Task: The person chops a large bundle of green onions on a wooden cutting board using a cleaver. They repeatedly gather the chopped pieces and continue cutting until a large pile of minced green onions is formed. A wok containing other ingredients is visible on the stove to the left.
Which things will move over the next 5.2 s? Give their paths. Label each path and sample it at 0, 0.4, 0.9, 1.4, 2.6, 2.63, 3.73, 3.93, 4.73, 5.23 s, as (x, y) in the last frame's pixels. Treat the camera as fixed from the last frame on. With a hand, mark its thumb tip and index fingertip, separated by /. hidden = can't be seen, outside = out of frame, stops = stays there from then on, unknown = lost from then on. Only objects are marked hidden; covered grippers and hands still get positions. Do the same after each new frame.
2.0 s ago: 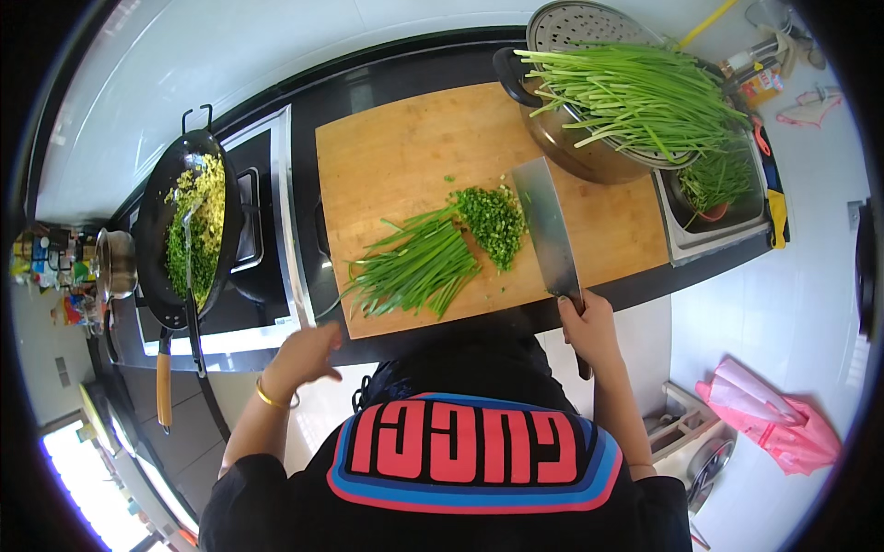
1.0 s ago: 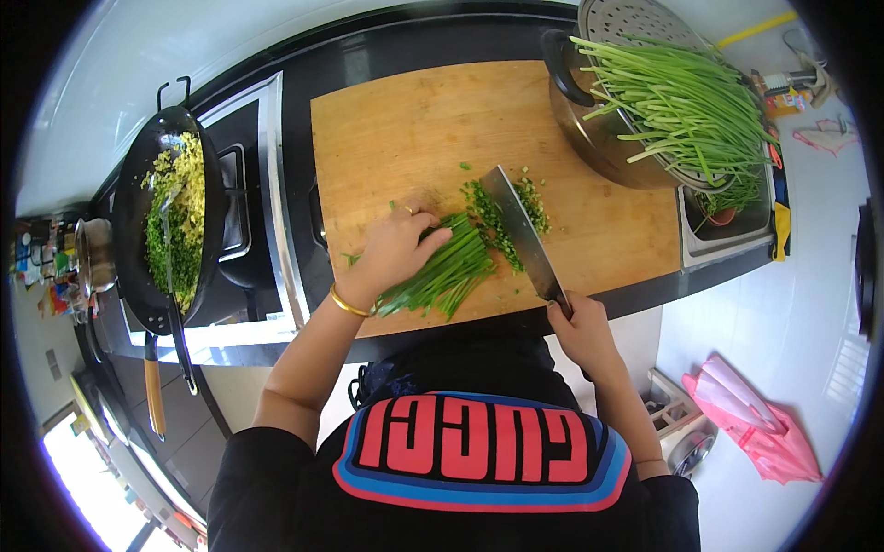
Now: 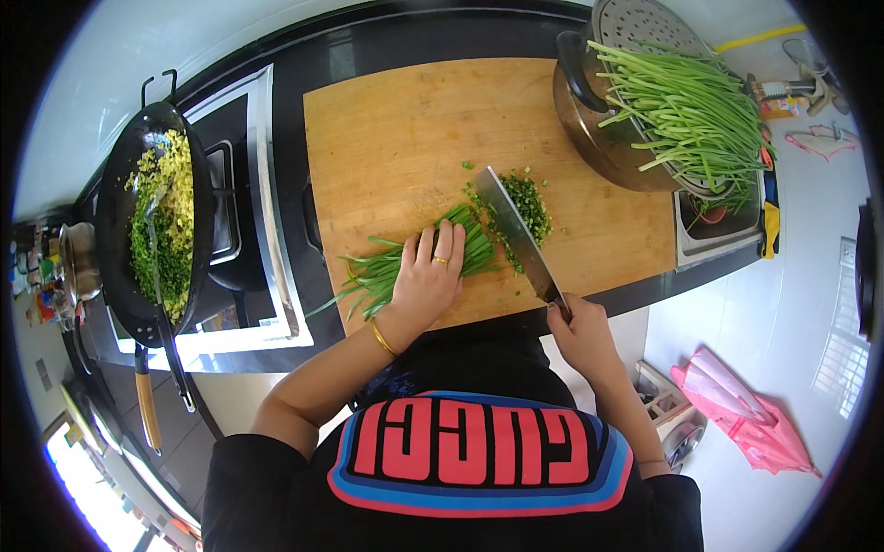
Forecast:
steel cleaver: (515, 235) (500, 245) (463, 233) (469, 229) (471, 252) (471, 252) (441, 215) (435, 214) (443, 205) (482, 212)
left hand: (454, 277)/(456, 227) (451, 278)/(456, 229) (454, 279)/(452, 225) (449, 280)/(467, 256) (445, 275)/(452, 253) (444, 276)/(452, 254) (452, 276)/(450, 248) (468, 295)/(449, 245) (465, 269)/(450, 236) (453, 273)/(452, 235)
right hand: (553, 306)/(559, 316) (539, 310)/(546, 320) (504, 299)/(508, 302) (504, 293)/(511, 296) (520, 323)/(527, 316) (517, 322)/(524, 316) (484, 281)/(493, 278) (480, 281)/(489, 277) (480, 272)/(489, 272) (510, 273)/(515, 278)

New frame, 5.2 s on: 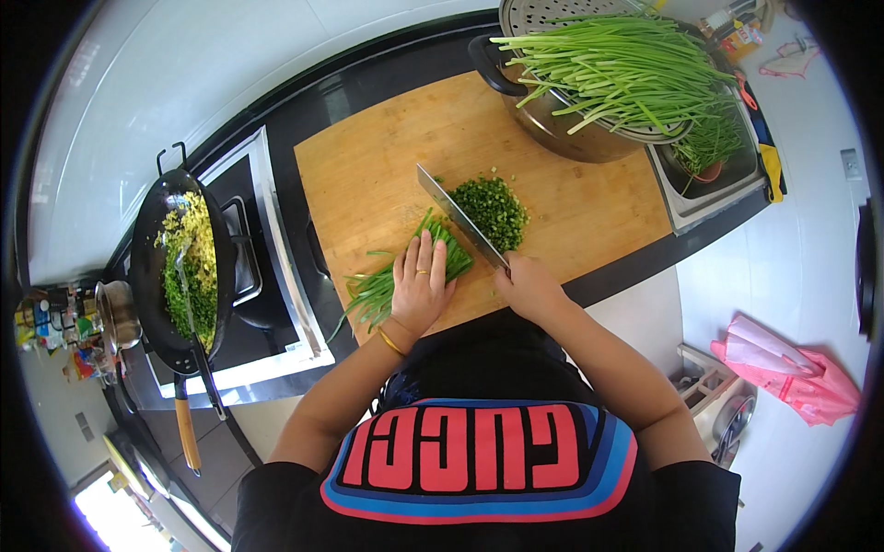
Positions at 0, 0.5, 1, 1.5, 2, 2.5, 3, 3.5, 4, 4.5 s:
steel cleaver: (463, 218) (463, 235) (464, 239) (469, 219) (473, 246) (457, 240) (452, 225) (452, 227) (470, 236) (481, 235)
left hand: (452, 280)/(441, 244) (450, 277)/(441, 246) (442, 268)/(436, 244) (446, 266)/(435, 238) (447, 262)/(435, 238) (449, 264)/(439, 240) (448, 264)/(437, 240) (448, 261)/(437, 240) stops
right hand: (499, 268)/(507, 273) (506, 284)/(515, 286) (508, 290)/(518, 291) (510, 280)/(520, 286) (521, 305)/(530, 309) (504, 298)/(513, 301) (494, 285)/(505, 286) (495, 283)/(504, 281) (504, 287)/(516, 289) (523, 298)/(534, 301)

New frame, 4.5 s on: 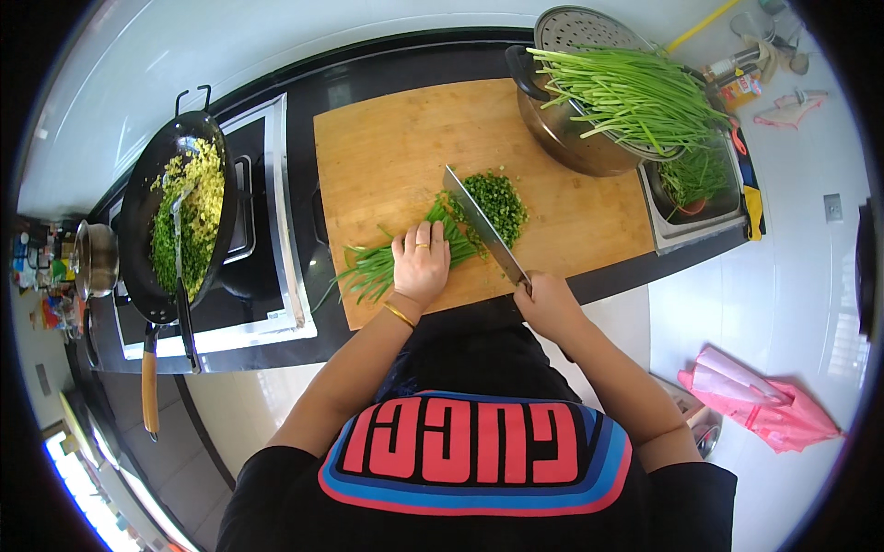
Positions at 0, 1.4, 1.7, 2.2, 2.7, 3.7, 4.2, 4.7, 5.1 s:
steel cleaver: (483, 225) (446, 224) (449, 233) (429, 206) (457, 243) (448, 233) (438, 222) (451, 199) (472, 229)
left hand: (445, 244)/(438, 223) (443, 249)/(437, 225) (441, 251)/(436, 227) (437, 250)/(434, 227) (436, 248)/(431, 225) (435, 256)/(436, 242) (438, 254)/(438, 241) (439, 248)/(438, 236) (441, 244)/(436, 229)
right hand: (517, 288)/(526, 294) (488, 286)/(496, 291) (488, 293)/(494, 295) (468, 262)/(474, 267) (500, 303)/(508, 310) (490, 292)/(495, 298) (480, 278)/(486, 279) (481, 254)/(491, 264) (507, 290)/(518, 300)

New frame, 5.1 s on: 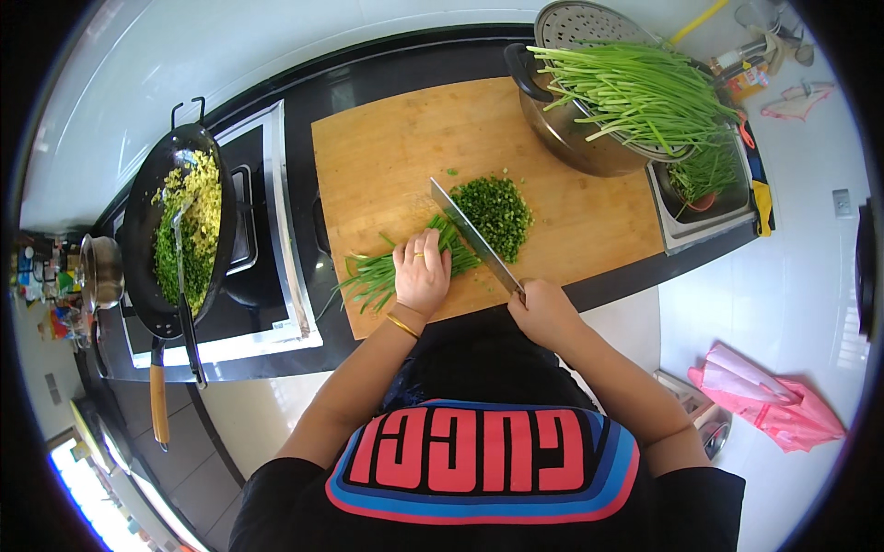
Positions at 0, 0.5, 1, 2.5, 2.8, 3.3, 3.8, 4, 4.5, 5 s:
steel cleaver: (475, 235) (473, 243) (476, 236) (474, 246) (470, 244) (451, 221) (451, 219) (458, 208) (472, 242) (447, 217)
right hand: (512, 297)/(524, 306) (517, 302)/(528, 311) (520, 298)/(530, 306) (519, 305)/(529, 311) (511, 302)/(520, 306) (490, 288)/(500, 292) (482, 282)/(493, 289) (487, 266)/(495, 277) (511, 302)/(521, 307) (484, 283)/(496, 290)

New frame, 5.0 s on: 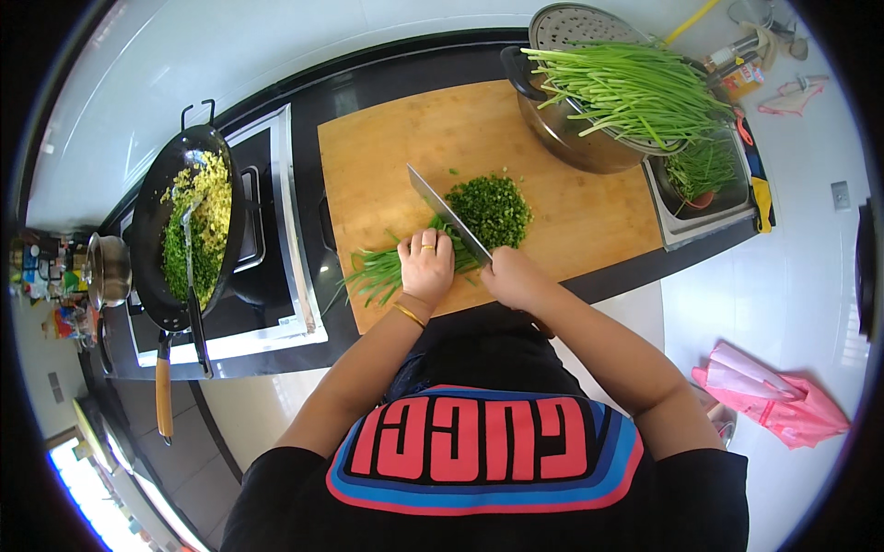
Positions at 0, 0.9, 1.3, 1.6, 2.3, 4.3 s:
steel cleaver: (449, 215) (445, 230) (454, 196) (480, 185) (495, 212) (457, 203)
left hand: (447, 245)/(443, 234) (443, 246)/(441, 240) (441, 244)/(440, 238) (442, 246)/(440, 234) (449, 272)/(439, 233) (441, 260)/(442, 249)
right hand: (485, 278)/(497, 285) (485, 281)/(492, 285) (481, 252)/(489, 262) (509, 251)/(518, 265) (523, 279)/(532, 291) (481, 262)/(489, 272)

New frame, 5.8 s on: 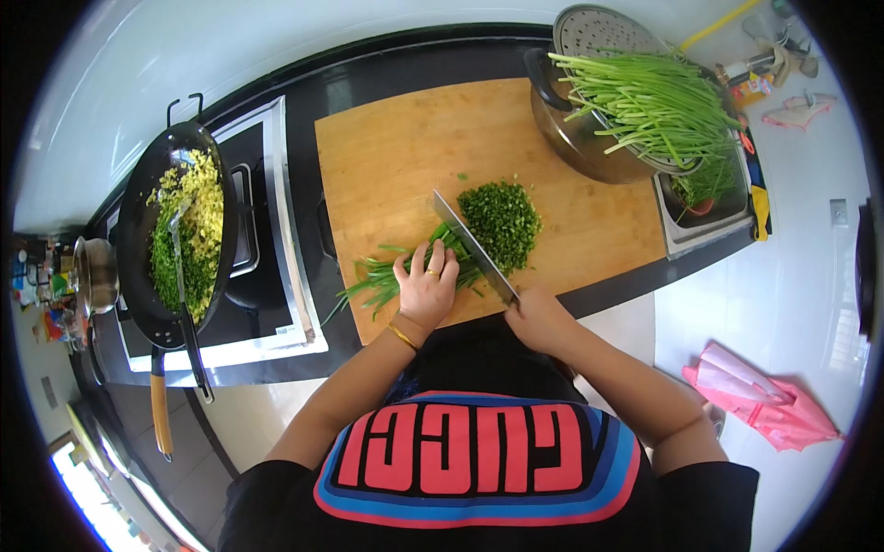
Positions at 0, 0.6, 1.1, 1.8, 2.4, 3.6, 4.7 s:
steel cleaver: (475, 247) (442, 228) (447, 207) (480, 241) (462, 217) (488, 235) (436, 234)
left hand: (448, 270)/(450, 253) (444, 271)/(445, 257) (459, 292)/(445, 250) (453, 274)/(447, 248) (457, 276)/(445, 247) (449, 275)/(444, 250) (447, 275)/(447, 261)
right hand: (503, 306)/(516, 310) (477, 295)/(486, 301) (478, 264)/(485, 272) (511, 302)/(520, 309) (488, 279)/(494, 282) (522, 297)/(530, 305) (483, 295)/(490, 295)

